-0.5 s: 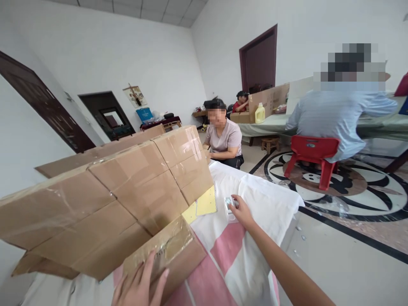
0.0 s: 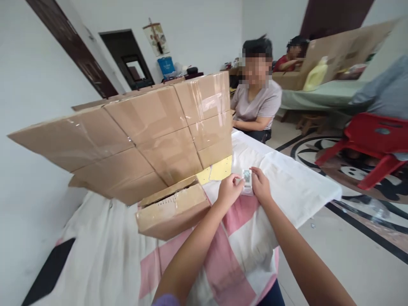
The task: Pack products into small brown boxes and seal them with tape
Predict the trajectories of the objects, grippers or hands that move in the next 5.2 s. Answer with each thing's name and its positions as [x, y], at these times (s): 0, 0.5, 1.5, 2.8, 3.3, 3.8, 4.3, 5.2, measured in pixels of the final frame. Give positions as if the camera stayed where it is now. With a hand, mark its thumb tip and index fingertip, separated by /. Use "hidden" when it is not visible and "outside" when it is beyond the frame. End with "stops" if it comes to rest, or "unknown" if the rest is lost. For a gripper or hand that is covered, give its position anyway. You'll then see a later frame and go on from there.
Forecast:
small brown cardboard box: [173, 209] [173, 209] [173, 209] [173, 209] [173, 209] [173, 209] [174, 209] [184, 201]
strip of clear tape: hidden hidden [247, 192] [248, 191] [241, 197] [174, 226] [167, 204] [181, 193]
left hand: [246, 184]/[247, 183] [251, 182]/[246, 184] [252, 192]/[243, 196] [253, 187]/[244, 196] [241, 192]/[240, 203] [161, 228]/[185, 229] [172, 220]/[165, 199] [168, 228]/[176, 202]
right hand: [252, 174]/[248, 169] [253, 171]/[248, 169] [253, 172]/[248, 171] [253, 172]/[248, 171] [252, 171]/[250, 168] [182, 226]/[184, 218] [162, 213]/[173, 213] [181, 182]/[188, 170]

